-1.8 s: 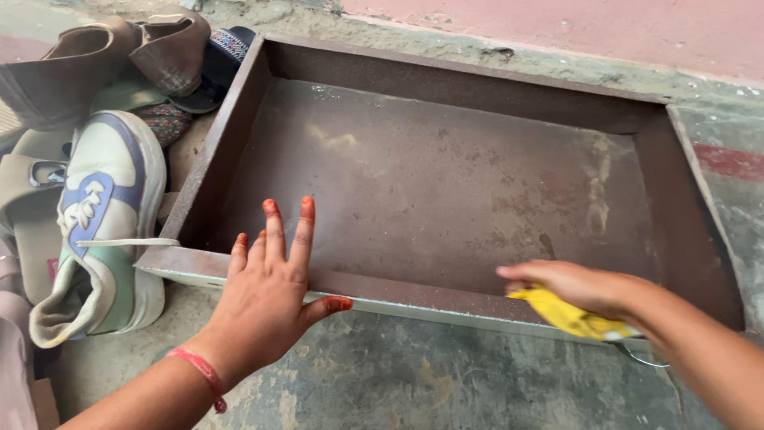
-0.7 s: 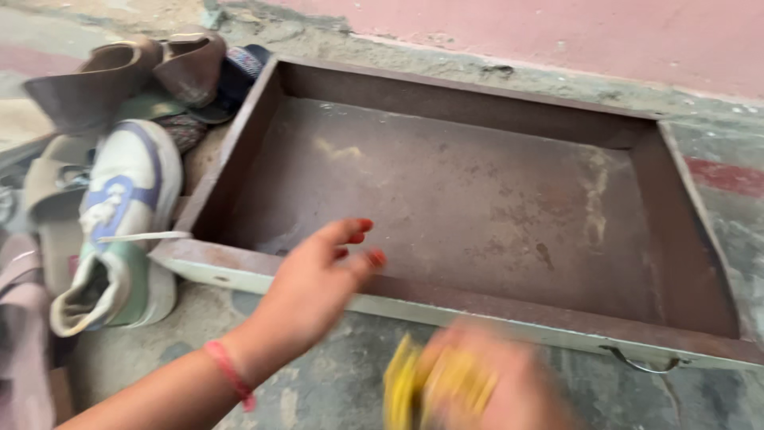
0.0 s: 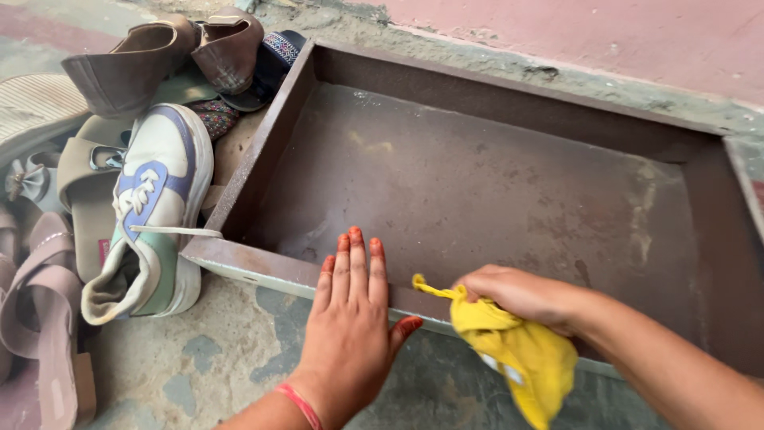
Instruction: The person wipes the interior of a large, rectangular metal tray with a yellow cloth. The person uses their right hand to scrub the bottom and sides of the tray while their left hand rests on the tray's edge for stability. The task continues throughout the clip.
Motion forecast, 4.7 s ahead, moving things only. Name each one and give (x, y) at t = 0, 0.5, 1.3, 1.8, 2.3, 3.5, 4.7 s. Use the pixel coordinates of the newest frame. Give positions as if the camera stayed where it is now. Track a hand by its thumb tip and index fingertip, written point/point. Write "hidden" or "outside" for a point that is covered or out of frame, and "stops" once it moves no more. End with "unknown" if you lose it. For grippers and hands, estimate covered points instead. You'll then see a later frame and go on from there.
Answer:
yellow cloth: (516, 349) (382, 272) (567, 343) (612, 360) (702, 390) (376, 292) (374, 284)
left hand: (419, 315)/(369, 240) (416, 312)/(359, 235) (414, 315)/(366, 241) (410, 315)/(363, 242) (408, 315)/(365, 241) (381, 322)/(340, 193) (383, 310)/(338, 193)
right hand: (466, 286)/(455, 300) (323, 219)/(304, 246) (493, 292)/(498, 316) (541, 308)/(539, 321) (615, 326)/(625, 344) (334, 232)/(320, 253) (325, 250)/(321, 262)

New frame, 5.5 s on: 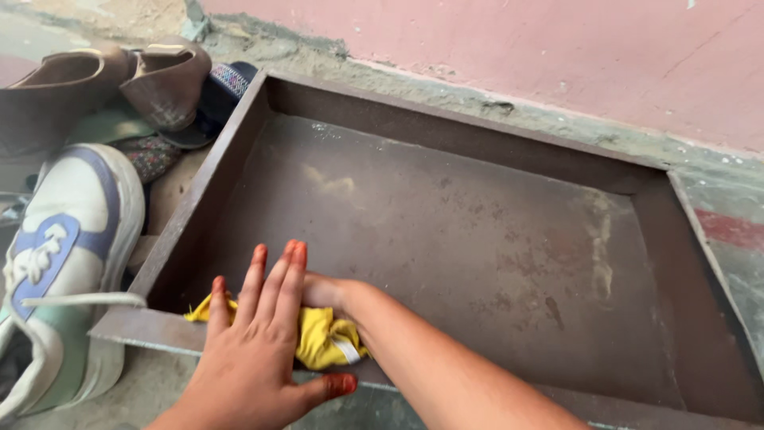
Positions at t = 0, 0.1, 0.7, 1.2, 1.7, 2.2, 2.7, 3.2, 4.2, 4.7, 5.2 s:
yellow cloth: (318, 337) (331, 355) (511, 413) (536, 426) (584, 315) (500, 411) (379, 367) (559, 411) (345, 243) (396, 182) (298, 220)
left hand: (354, 386)/(297, 250) (353, 391)/(295, 255) (351, 395)/(298, 261) (349, 391)/(301, 262) (373, 398)/(335, 240) (406, 411)/(383, 272) (389, 363)/(339, 245) (382, 332)/(333, 260) (386, 336)/(344, 255) (347, 313)/(337, 288) (339, 310)/(339, 284)
right hand: (260, 292)/(251, 316) (272, 300)/(264, 323) (432, 366)/(433, 388) (454, 362)/(486, 384) (610, 258)/(576, 265) (469, 366)/(492, 395) (332, 326)/(315, 348) (509, 371)/(512, 387) (322, 309)/(296, 266) (362, 186)/(362, 160) (267, 242)/(261, 208)

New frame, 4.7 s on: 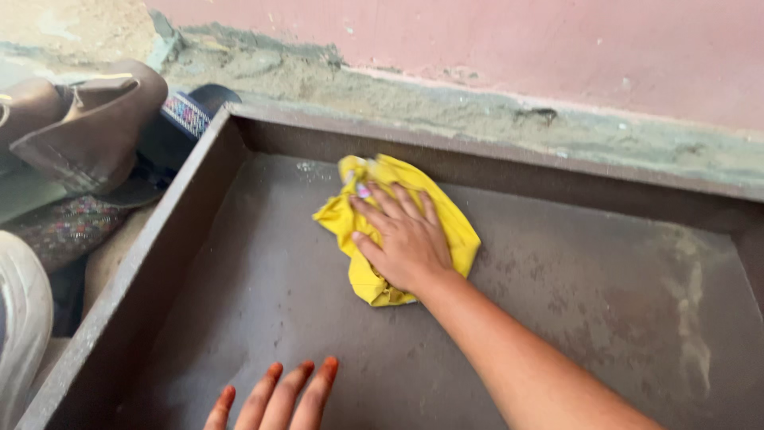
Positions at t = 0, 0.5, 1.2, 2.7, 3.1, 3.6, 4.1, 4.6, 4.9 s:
yellow cloth: (394, 227) (263, 286) (573, 263) (655, 284) outside (385, 417) (400, 418) outside outside
left hand: (329, 406)/(318, 365) (321, 394)/(318, 365) (313, 413)/(300, 372) outside/(301, 357) outside/(282, 356) outside/(269, 361) outside/(223, 350) outside/(262, 357) outside/(284, 358)
right hand: (348, 235)/(350, 196) (215, 326)/(213, 273) (539, 259)/(552, 226) (598, 267)/(621, 232) (615, 397)/(660, 364) outside/(390, 418) (447, 425)/(418, 372) outside/(576, 393) outside/(563, 389)

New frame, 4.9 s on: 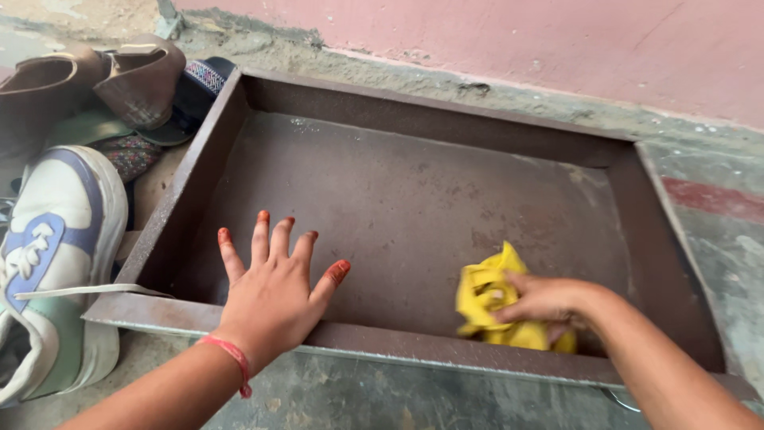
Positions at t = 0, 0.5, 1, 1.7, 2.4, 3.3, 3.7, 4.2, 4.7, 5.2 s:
yellow cloth: (501, 301) (311, 269) (446, 323) (535, 212) (311, 247) (494, 313) (479, 342) (491, 222) (216, 287) (246, 182)
left hand: (340, 267)/(308, 231) (327, 268)/(299, 234) (332, 260)/(293, 211) (341, 269)/(307, 212) (347, 289)/(313, 221) (336, 269)/(299, 243) (341, 274)/(304, 246) (354, 286)/(325, 210) (357, 287)/(319, 208) (364, 287)/(316, 215)
right hand: (486, 322)/(500, 276) (292, 310)/(283, 314) (467, 281)/(438, 269) (511, 227)/(529, 209) (308, 319)/(281, 283) (508, 318)/(484, 284) (498, 336)/(473, 295) (447, 240)/(472, 215) (264, 340)/(238, 305) (256, 209)/(239, 181)

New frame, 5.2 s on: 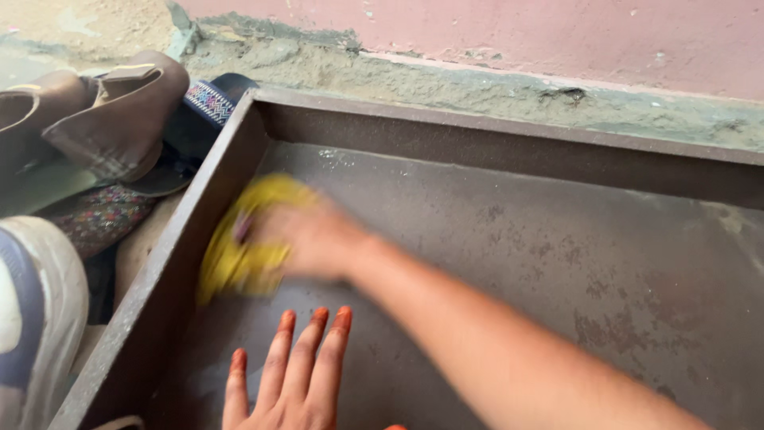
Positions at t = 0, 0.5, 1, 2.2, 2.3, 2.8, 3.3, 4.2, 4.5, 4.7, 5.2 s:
yellow cloth: (251, 236) (372, 176) (692, 227) outside outside outside outside (499, 259) (517, 216) (557, 203) (605, 255)
left hand: (402, 425)/(333, 314) (351, 382)/(296, 322) (357, 379)/(294, 312) (350, 406)/(284, 339) (349, 408)/(286, 346) outside outside/(370, 368) outside/(415, 283) (420, 338)/(410, 275) (414, 311)/(413, 281) (412, 307)/(408, 281)
right hand: (262, 274)/(244, 234) (380, 207)/(386, 175) (663, 260)/(707, 229) outside outside outside outside (533, 309)/(499, 261) (546, 253)/(521, 211) (604, 232)/(574, 197) (624, 298)/(620, 257)

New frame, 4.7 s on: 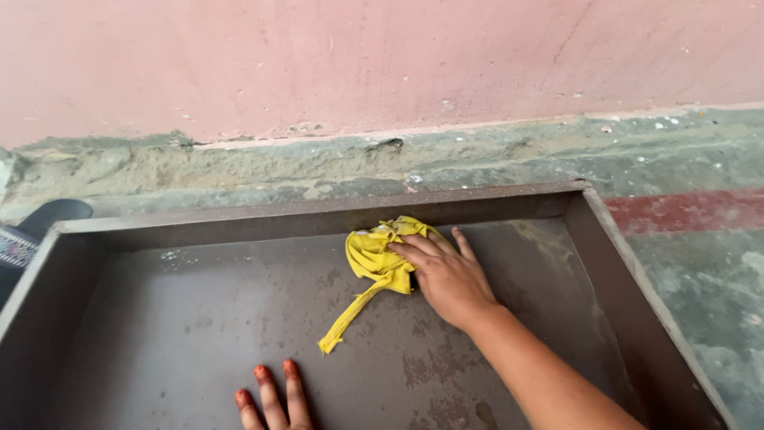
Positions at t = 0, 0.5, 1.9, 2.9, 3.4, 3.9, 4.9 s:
yellow cloth: (384, 253) (400, 305) (455, 244) (560, 334) (474, 284) (556, 344) outside
right hand: (425, 268)/(397, 243) (423, 339)/(411, 304) (473, 262)/(458, 243) (585, 374)/(574, 340) (513, 285)/(488, 250) (588, 405)/(602, 360) outside

